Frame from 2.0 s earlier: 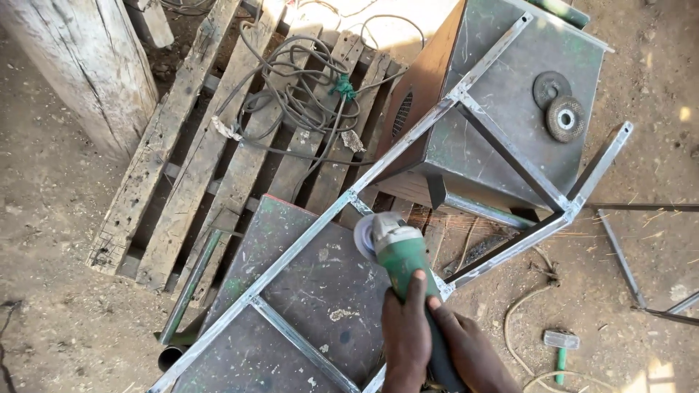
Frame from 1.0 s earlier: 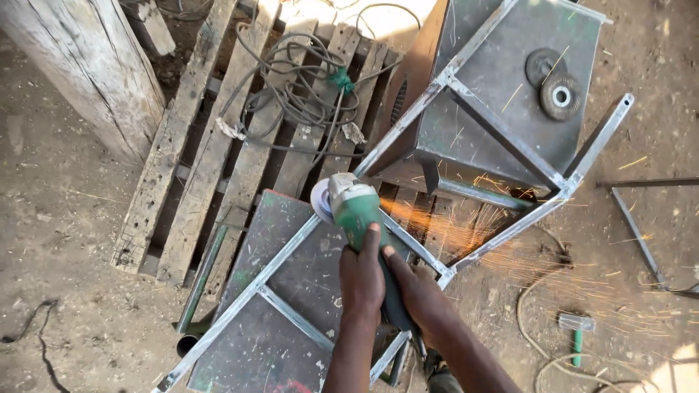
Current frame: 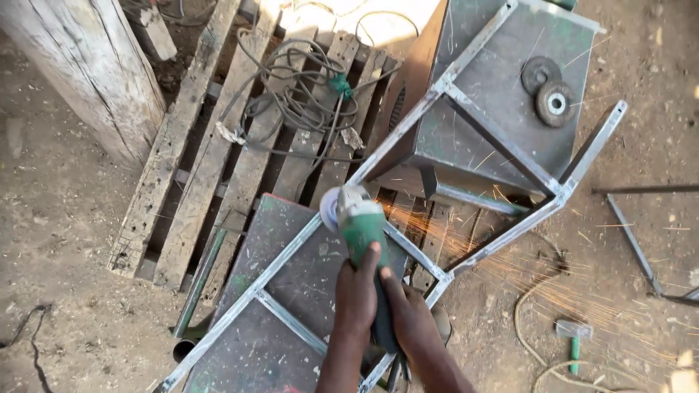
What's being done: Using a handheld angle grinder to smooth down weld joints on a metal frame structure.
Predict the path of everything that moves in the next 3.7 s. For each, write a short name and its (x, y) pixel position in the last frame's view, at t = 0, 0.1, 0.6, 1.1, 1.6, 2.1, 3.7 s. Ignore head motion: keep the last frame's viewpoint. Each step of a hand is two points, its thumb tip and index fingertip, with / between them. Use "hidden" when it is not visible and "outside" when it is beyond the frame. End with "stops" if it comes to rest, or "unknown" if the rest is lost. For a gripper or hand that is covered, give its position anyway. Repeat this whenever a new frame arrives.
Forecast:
green angle grinder: (366, 245) (370, 254) (353, 250) (335, 206) (303, 274) (355, 245) (387, 300)
left hand: (376, 246)/(382, 263) (377, 254)/(379, 269) (360, 249)/(366, 264) (343, 191)/(358, 208) (308, 263)/(333, 273) (362, 248)/(363, 261) (411, 304)/(404, 322)
right hand: (383, 273)/(367, 297) (385, 282)/(369, 300) (373, 274)/(362, 299) (348, 215)/(342, 261) (333, 288)/(334, 318) (381, 277)/(362, 303) (410, 356)/(410, 333)

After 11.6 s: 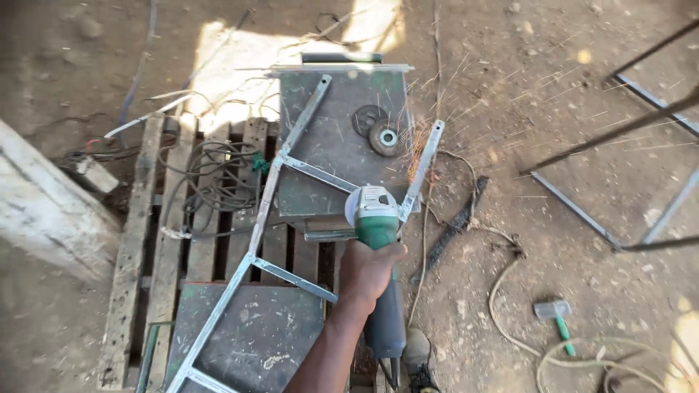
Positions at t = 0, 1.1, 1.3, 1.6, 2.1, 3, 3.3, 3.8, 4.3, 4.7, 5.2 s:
green angle grinder: (379, 247) (353, 217) (409, 255) (395, 251) (386, 245) (421, 219) (335, 193) (373, 229) (335, 210) (310, 192) (417, 243)
left hand: (403, 252)/(386, 255) (383, 211)/(369, 221) (438, 256)/(429, 265) (425, 249)/(418, 266) (414, 244)/(408, 253) (447, 214)/(438, 229) (358, 178)/(349, 191) (390, 208)/(371, 227) (351, 199)/(336, 221) (329, 175)/(308, 208) (440, 235)/(404, 248)

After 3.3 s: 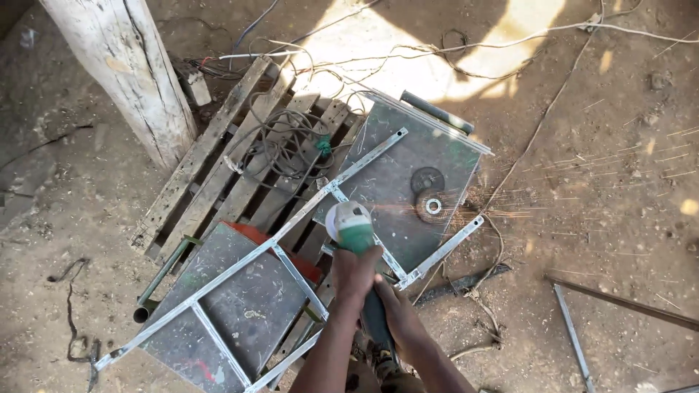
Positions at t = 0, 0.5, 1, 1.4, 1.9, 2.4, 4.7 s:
green angle grinder: (359, 248) (374, 282) (353, 256) (343, 232) (400, 315) (442, 284) (429, 326)
left hand: (381, 251)/(370, 252) (392, 283)/(372, 284) (368, 258)/(349, 263) (363, 231)/(336, 239) (419, 324)/(388, 311) (463, 294)/(430, 280) (453, 329)/(420, 321)
right hand: (379, 277)/(362, 297) (397, 325)/(393, 322) (368, 299)/(353, 315) (358, 267)/(342, 279) (405, 336)/(386, 337) (439, 325)/(410, 318) (437, 369)/(436, 359)

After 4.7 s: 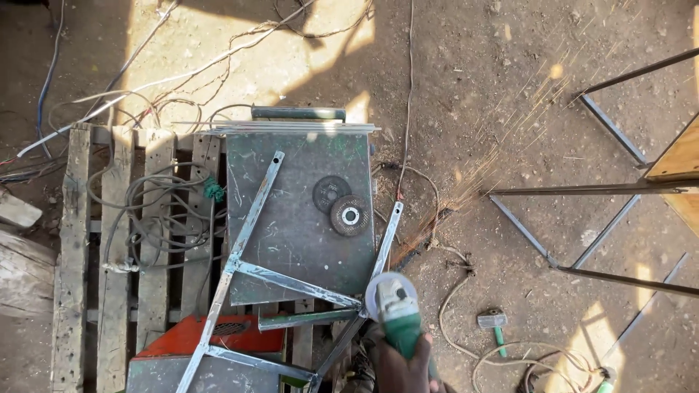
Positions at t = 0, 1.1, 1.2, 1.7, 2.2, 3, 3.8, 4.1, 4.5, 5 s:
green angle grinder: (403, 335) (301, 331) (266, 315) (242, 279) (286, 206) (314, 205) (310, 223) (295, 262) (298, 227) (288, 240)
left hand: (425, 331)/(393, 336) (320, 318)/(311, 338) (281, 301)/(268, 320) (261, 260)/(252, 284) (304, 195)/(288, 214) (333, 197)/(312, 210) (331, 216)/(310, 227) (314, 249)/(303, 264) (314, 219)/(300, 239) (309, 233)/(293, 253)
right hand: (430, 375)/(425, 360) (334, 384)/(330, 360) (302, 333)/(298, 346) (285, 289)/(282, 328) (318, 228)/(309, 256) (339, 229)/(327, 254) (341, 249)/(330, 276) (329, 284)/(329, 314) (329, 253)/(322, 285) (325, 268)/(321, 302)

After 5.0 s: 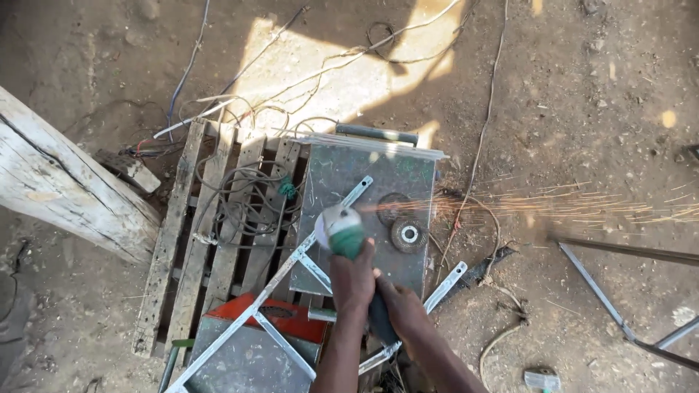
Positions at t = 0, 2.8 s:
green angle grinder: (349, 248) outside
ladder-like welded metal frame: (291, 350) outside
left hand: (368, 245)/(351, 260) outside
right hand: (377, 279)/(368, 309) (267, 333)/(289, 324)

